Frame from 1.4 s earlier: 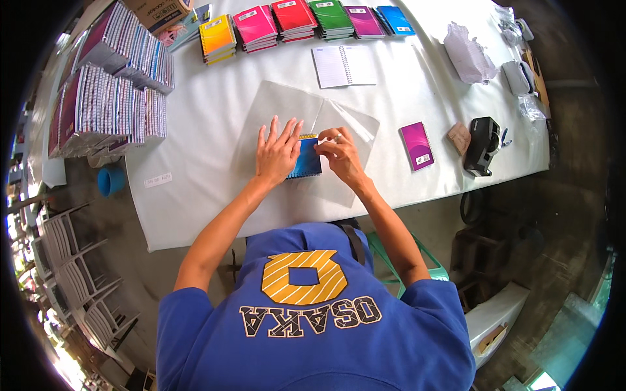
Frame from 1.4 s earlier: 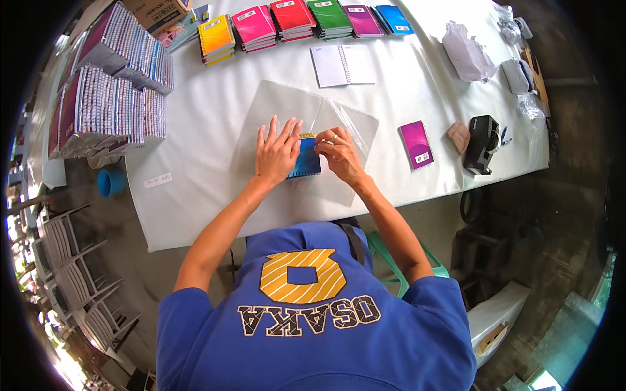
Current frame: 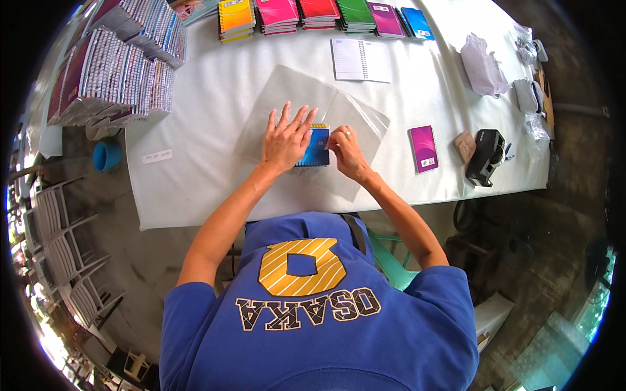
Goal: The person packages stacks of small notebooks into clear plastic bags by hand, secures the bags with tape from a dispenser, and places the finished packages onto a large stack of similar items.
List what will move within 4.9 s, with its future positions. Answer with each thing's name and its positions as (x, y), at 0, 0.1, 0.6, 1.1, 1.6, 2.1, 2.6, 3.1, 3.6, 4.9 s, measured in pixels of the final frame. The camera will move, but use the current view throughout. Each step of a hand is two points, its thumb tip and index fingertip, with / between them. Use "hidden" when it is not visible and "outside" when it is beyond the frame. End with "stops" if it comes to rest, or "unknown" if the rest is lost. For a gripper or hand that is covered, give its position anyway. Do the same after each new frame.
plastic-wrapped bundle of spiral notebooks: (304, 146) (304, 147) (296, 145) (294, 127) (297, 129) (297, 125) (298, 121) (297, 119) (300, 123) (301, 130)
left hand: (309, 130)/(317, 109) (309, 130)/(316, 109) (306, 133)/(304, 113) (286, 154)/(262, 107) (281, 153)/(275, 122) (281, 147)/(290, 127) (290, 139)/(294, 126) (289, 131)/(296, 118) (293, 126)/(305, 101) (279, 145)/(305, 108)
right hand: (333, 146)/(330, 143) (347, 146)/(346, 142) (305, 160)/(312, 160) (311, 148)/(325, 120) (315, 152)/(324, 124) (309, 144)/(308, 128) (306, 138)/(307, 128) (304, 131)/(309, 126) (302, 127)/(315, 110) (307, 128)/(298, 118)

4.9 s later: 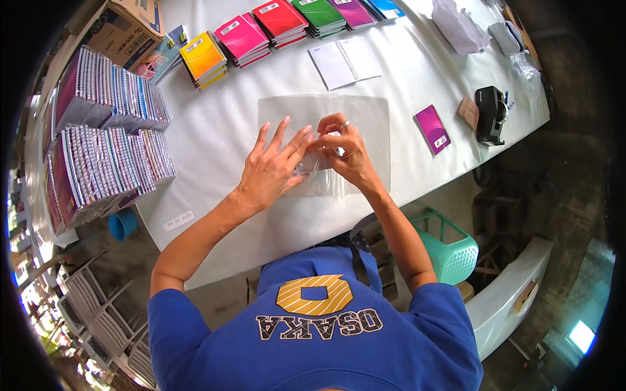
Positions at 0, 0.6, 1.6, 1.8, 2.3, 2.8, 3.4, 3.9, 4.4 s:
plastic-wrapped bundle of spiral notebooks: (315, 156) (317, 155) (318, 158) (319, 171) (258, 114) hidden (41, 123) stops
left hand: (298, 177)/(313, 135) (300, 175)/(315, 138) (301, 183)/(312, 142) (304, 178)/(314, 151) (282, 159)/(274, 134) unknown
right hand: (321, 154)/(310, 147) (321, 164)/(319, 172) (328, 177)/(326, 184) (356, 148)/(342, 162) (273, 133)/(266, 86) unknown

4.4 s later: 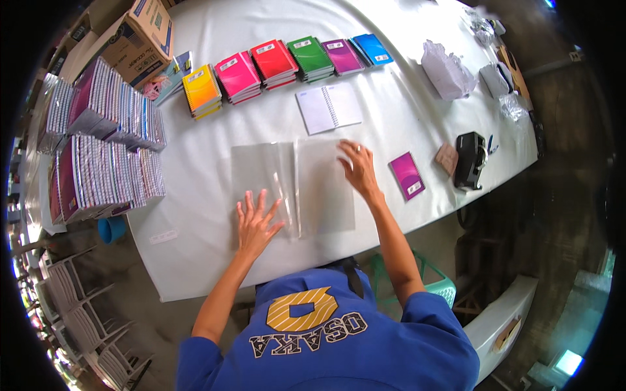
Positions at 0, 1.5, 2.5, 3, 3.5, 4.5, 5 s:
purple spiral notebook: (342, 55) (257, 139) (251, 112) (225, 124) (206, 142) hidden hidden
green spiral notebook: (310, 55) (306, 86) (255, 113) (242, 142) (227, 135) hidden hidden
red spiral notebook: (274, 60) (274, 60) (244, 131) (222, 149) (211, 156) hidden hidden
pink spiral notebook: (238, 74) (238, 74) (238, 74) (229, 76) (241, 167) (272, 97) hidden
left hand: (281, 223)/(278, 200) (236, 132)/(257, 129) (232, 129)/(250, 120) (197, 148)/(220, 139) (201, 165)/(215, 153) (218, 240)/(193, 236) (318, 327)/(317, 331)
right hand: (340, 159)/(339, 146) (309, 64)/(292, 59) (271, 134)/(255, 136) (248, 69)/(234, 71) (215, 101)/(199, 95) (287, 86)/(283, 80) (208, 194)/(205, 183)

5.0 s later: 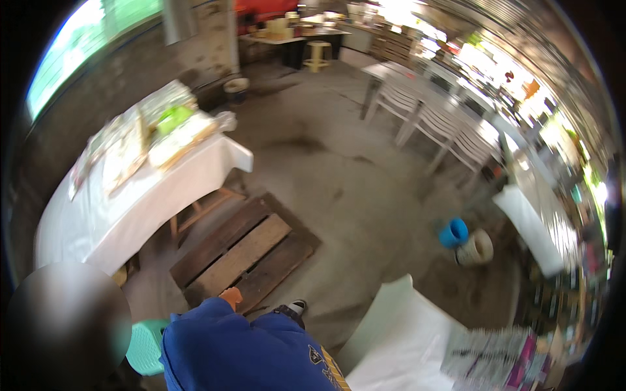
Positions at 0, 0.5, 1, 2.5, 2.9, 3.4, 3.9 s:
left hand: (238, 300)/(234, 289) (281, 263)/(278, 248) (294, 209)/(284, 208) (199, 71)/(194, 68) (175, 56)/(174, 50) (149, 69)/(145, 65) (136, 65)/(134, 60)
right hand: outside (378, 211)/(379, 205) (358, 136)/(356, 131) (198, 54)/(194, 53) (163, 32)/(161, 29) (143, 20)/(143, 15) (134, 23)/(135, 18)

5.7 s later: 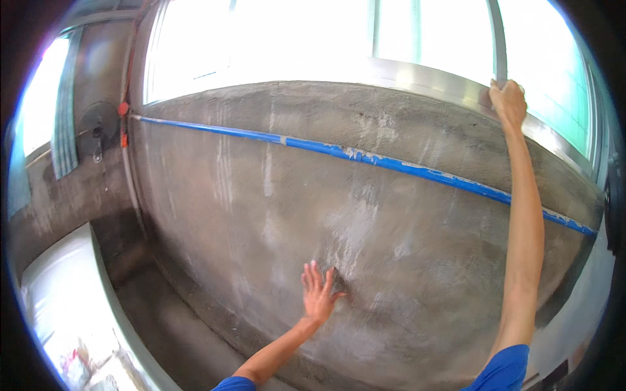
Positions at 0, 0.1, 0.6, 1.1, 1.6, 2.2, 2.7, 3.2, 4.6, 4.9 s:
metal-framed sliding window pane: (381, 34) (354, 34) (272, 48) (251, 55) (220, 64) (183, 72) (171, 75) (170, 70) (273, 31) (273, 31)
left hand: (342, 293)/(328, 266) (303, 273)/(284, 246) (284, 261)/(259, 229) (288, 261)/(263, 230) (291, 261)/(268, 229) (265, 269)/(258, 244) (226, 267)/(223, 245) (216, 268)/(212, 246) (265, 243)/(251, 225) (267, 243)/(253, 224)
right hand: (491, 79)/(501, 94) (463, 70)/(474, 85) (377, 50)/(385, 62) (351, 49)/(354, 57) (301, 45)/(311, 47) (234, 59)/(239, 59) (213, 67)/(214, 66) (206, 69)/(209, 68) (421, 44)/(449, 52) (407, 34)/(437, 36)

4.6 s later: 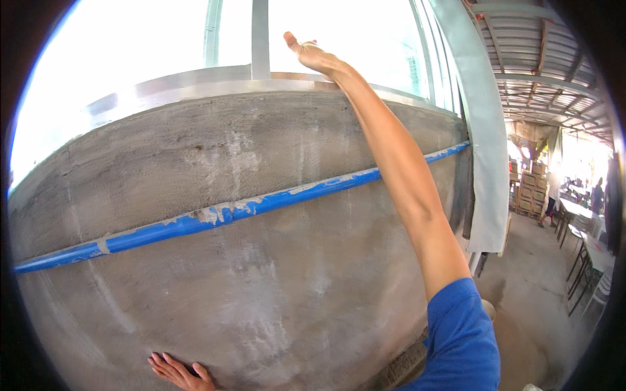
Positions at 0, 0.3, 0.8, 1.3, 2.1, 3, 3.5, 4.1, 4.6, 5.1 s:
metal-framed sliding window pane: (318, 39) (318, 39) (286, 42) (274, 42) (195, 42) (264, 49) hidden hidden hidden hidden
left hand: (190, 361)/(160, 354) (191, 359)/(160, 352) (191, 366)/(157, 358) (193, 364)/(160, 357) (199, 364)/(164, 355) (205, 362)/(170, 353) (445, 347)/(454, 327) (543, 326)/(546, 328) unknown
right hand: (280, 35)/(293, 43) (272, 22)/(285, 27) (405, 75)/(416, 78) (388, 84)/(398, 87) (305, 66)/(333, 60) (297, 71)/(305, 69) (484, 324)/(486, 325) (541, 317)/(532, 309) unknown

